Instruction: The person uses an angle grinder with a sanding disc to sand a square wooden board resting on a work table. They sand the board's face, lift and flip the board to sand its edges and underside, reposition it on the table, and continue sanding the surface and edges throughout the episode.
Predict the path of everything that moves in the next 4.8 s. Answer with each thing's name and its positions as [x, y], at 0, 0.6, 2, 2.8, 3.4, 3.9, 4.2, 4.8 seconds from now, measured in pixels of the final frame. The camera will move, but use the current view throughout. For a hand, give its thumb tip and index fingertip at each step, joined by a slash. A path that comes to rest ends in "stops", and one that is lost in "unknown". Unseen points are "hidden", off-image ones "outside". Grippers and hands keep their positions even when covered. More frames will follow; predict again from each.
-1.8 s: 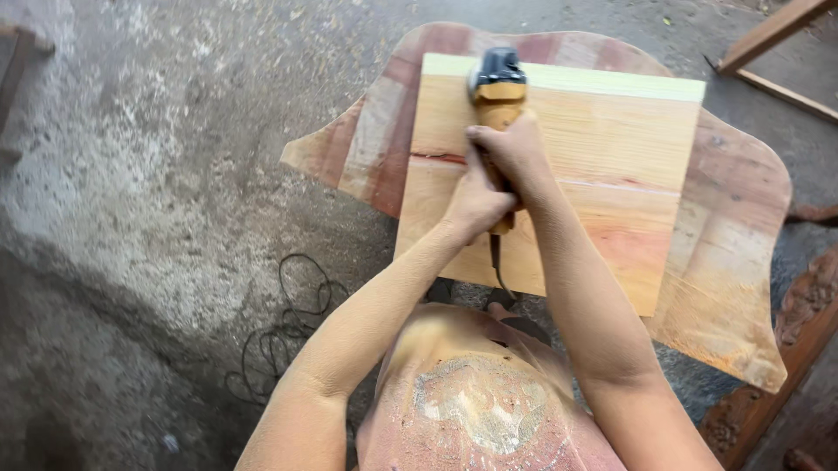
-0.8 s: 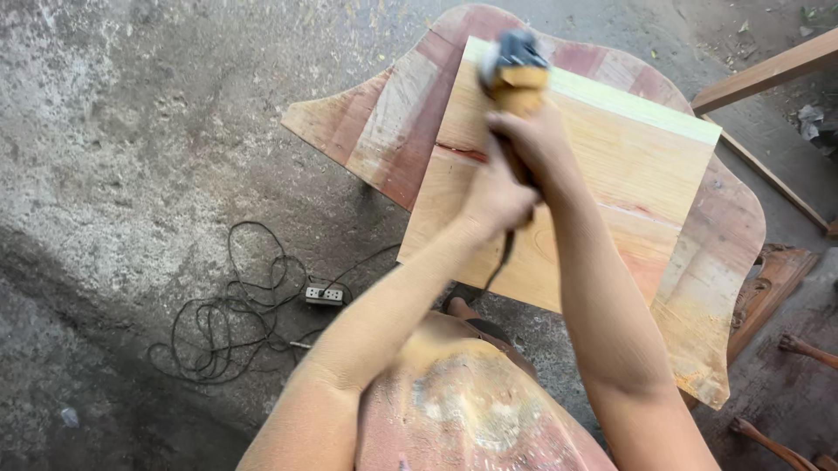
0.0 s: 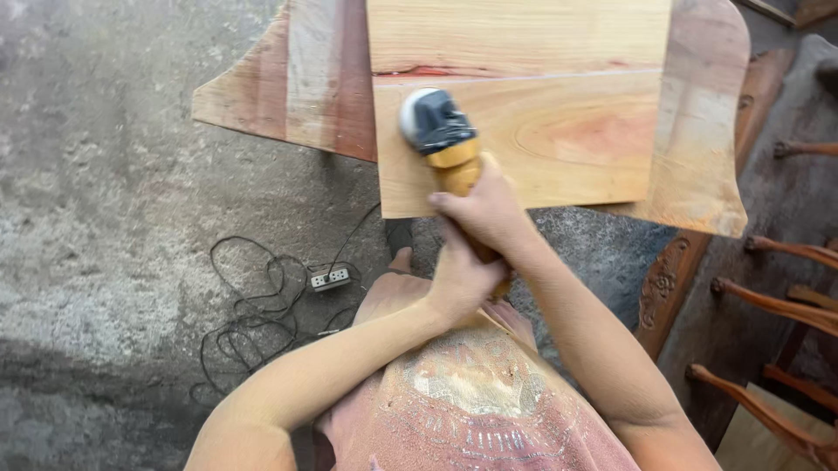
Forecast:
yellow angle grinder: [462, 183] [548, 279] [754, 416] [760, 317] [618, 241] [385, 172] [333, 92] [389, 48]
smooth wooden board with pale stripe: [517, 81] [529, 84] [524, 9] [536, 79] [536, 79] [536, 79] [536, 79] [616, 132]
left hand: [511, 256]/[472, 204] [394, 201]/[398, 150] outside [608, 357]/[668, 353] [518, 355]/[535, 251] [414, 231]/[393, 168] [355, 145]/[317, 119] [391, 107]/[344, 70]
right hand: [437, 198]/[462, 166] [515, 286]/[534, 250] [734, 395]/[760, 390] [731, 290]/[749, 275] [589, 222]/[612, 194] [547, 186]/[575, 181] [554, 216]/[542, 220] [676, 222]/[676, 229]

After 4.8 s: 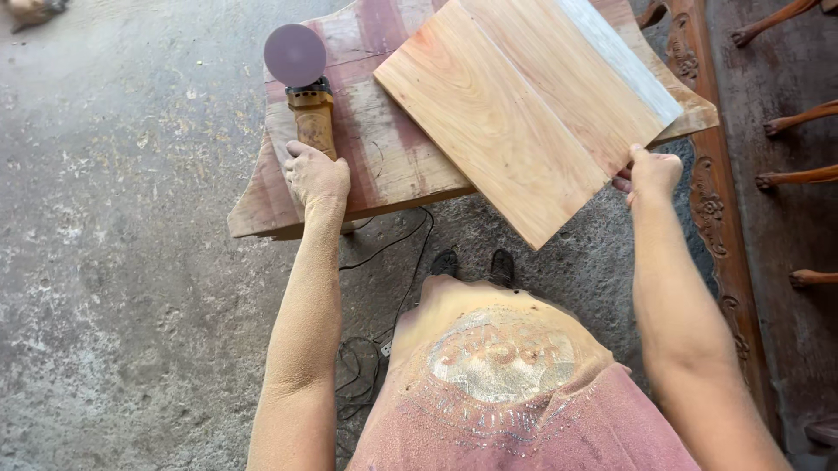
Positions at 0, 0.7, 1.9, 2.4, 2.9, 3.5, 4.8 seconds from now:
smooth wooden board with pale stripe: [530, 92] [535, 101] [561, 88] [570, 112] [564, 111] [691, 106] [732, 102]
left hand: [340, 160]/[291, 149] [367, 153]/[303, 116] [631, 198]/[633, 155] [609, 245]/[600, 215] [559, 194]/[570, 148] [614, 137]/[619, 132] [649, 150]/[663, 136]
right hand: [635, 140]/[641, 147] [620, 202]/[632, 205] outside unknown

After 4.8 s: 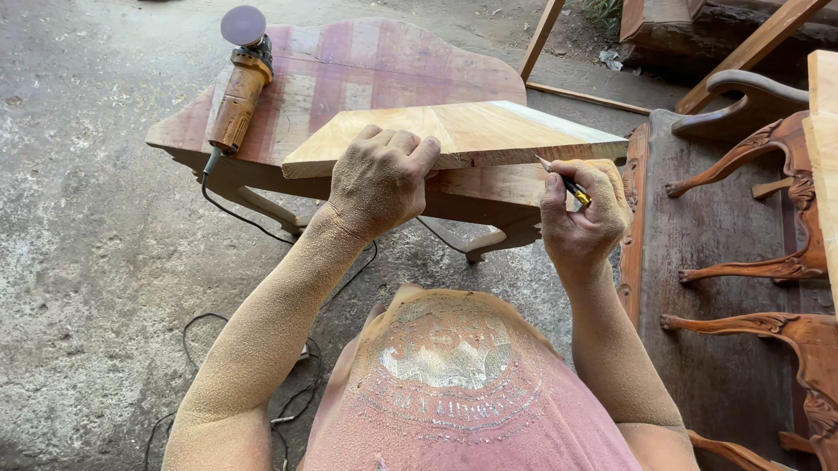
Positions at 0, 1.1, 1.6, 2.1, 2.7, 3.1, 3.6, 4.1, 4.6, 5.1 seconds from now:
smooth wooden board with pale stripe: [452, 135] [441, 166] [446, 149] [427, 155] [406, 161] [377, 108] [418, 146] [439, 166] [441, 178] [449, 182]
black and yellow pencil: [566, 182] [589, 229] [654, 250] [636, 274] [603, 263] [629, 283] [671, 292] [522, 229] [439, 212] [440, 188]
left hand: [413, 164]/[422, 156] [415, 258]/[425, 236] [423, 224]/[429, 207] unknown
right hand: [559, 174]/[561, 168] [578, 223]/[582, 216] [637, 223]/[633, 223] [629, 263]/[632, 258] [586, 254]/[597, 253] [619, 271]/[627, 267] [662, 279]/[667, 273] [516, 226]/[519, 219] [433, 210]/[436, 207] [434, 184]/[434, 183]

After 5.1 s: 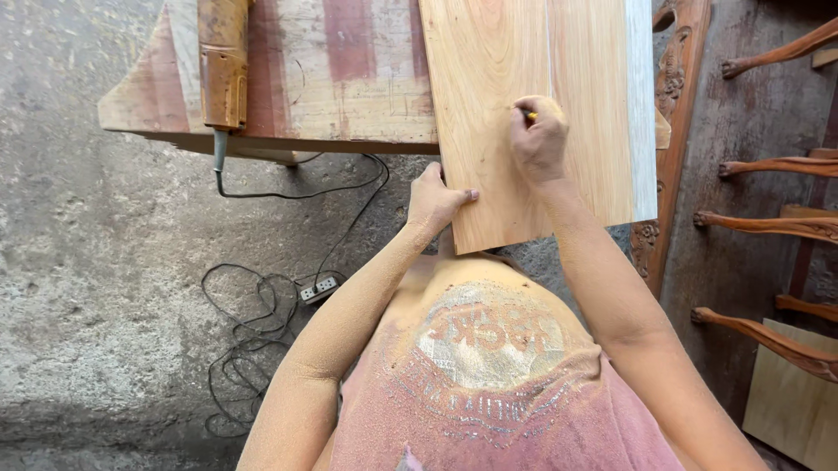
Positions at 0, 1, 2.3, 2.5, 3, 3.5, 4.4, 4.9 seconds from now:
smooth wooden board with pale stripe: [540, 105] [525, 112] outside outside outside stops
black and yellow pencil: [526, 114] [625, 279] [741, 451] [746, 456] outside outside stops
rough pale wooden board: [796, 392] [796, 392] [796, 392] [796, 392] [796, 392] [796, 392] [761, 412] outside
left hand: [475, 192]/[451, 179] [460, 200]/[461, 174] outside outside outside outside/[829, 318] outside [735, 353]/[726, 336]
right hand: [517, 108]/[516, 105] [616, 268]/[620, 263] [722, 440]/[728, 449] [730, 444]/[736, 455] outside outside [791, 424]/[802, 431] outside

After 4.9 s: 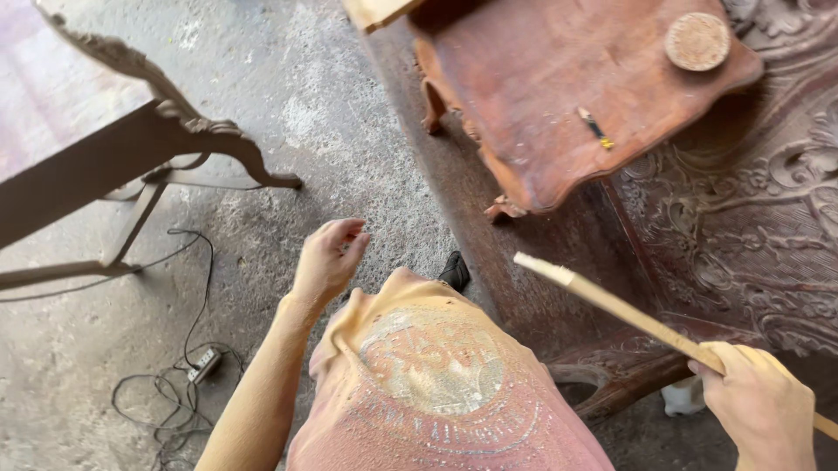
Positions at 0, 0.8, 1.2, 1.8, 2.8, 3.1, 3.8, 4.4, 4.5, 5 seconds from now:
yellow angle grinder: outside outside outside outside outside outside [226, 206] [298, 224] [304, 225] [243, 201]
rough pale wooden board: [681, 343] [210, 224] outside [16, 121] [8, 132] [8, 132] [8, 132] [0, 135] outside outside
left hand: [366, 236]/[362, 223] [135, 356]/[136, 347] [83, 398]/[82, 394] outside outside outside/[16, 204] [208, 240]/[218, 201] [129, 156]/[113, 117] [119, 165]/[115, 129] [106, 243]/[84, 192]
right hand: [696, 358]/[704, 354] [225, 253]/[227, 245] outside [109, 196]/[84, 183] outside/[15, 209] outside/[9, 186] [213, 216]/[237, 189] [321, 231]/[334, 217] [324, 228]/[337, 216] [260, 205]/[277, 184]

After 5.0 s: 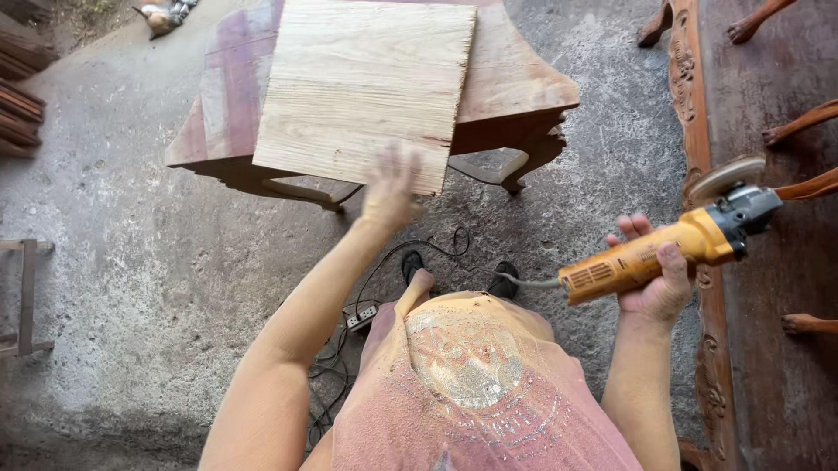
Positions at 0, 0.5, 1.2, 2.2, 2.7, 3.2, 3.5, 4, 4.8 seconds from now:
yellow angle grinder: [674, 242] [595, 208] [588, 214] [429, 191] [420, 166] [431, 199] [438, 194] [431, 192] [442, 224]
rough pale wooden board: [369, 92] [357, 101] [357, 90] [353, 2] outside [352, 6] [351, 7] [354, 3] [362, 13]
left hand: [409, 201]/[419, 150] [515, 297]/[557, 287] [411, 191]/[414, 145] [400, 5]/outside [402, 6]/outside [384, 3]/outside [391, 4]/outside [381, 4]/outside [380, 3]/outside
right hand: [663, 246]/[667, 224] [584, 207]/[591, 191] [573, 222]/[591, 200] [420, 191]/[434, 164] [413, 165]/[423, 140] [429, 194]/[431, 180] [430, 191]/[436, 171] [424, 188]/[430, 165] [447, 213]/[440, 205]

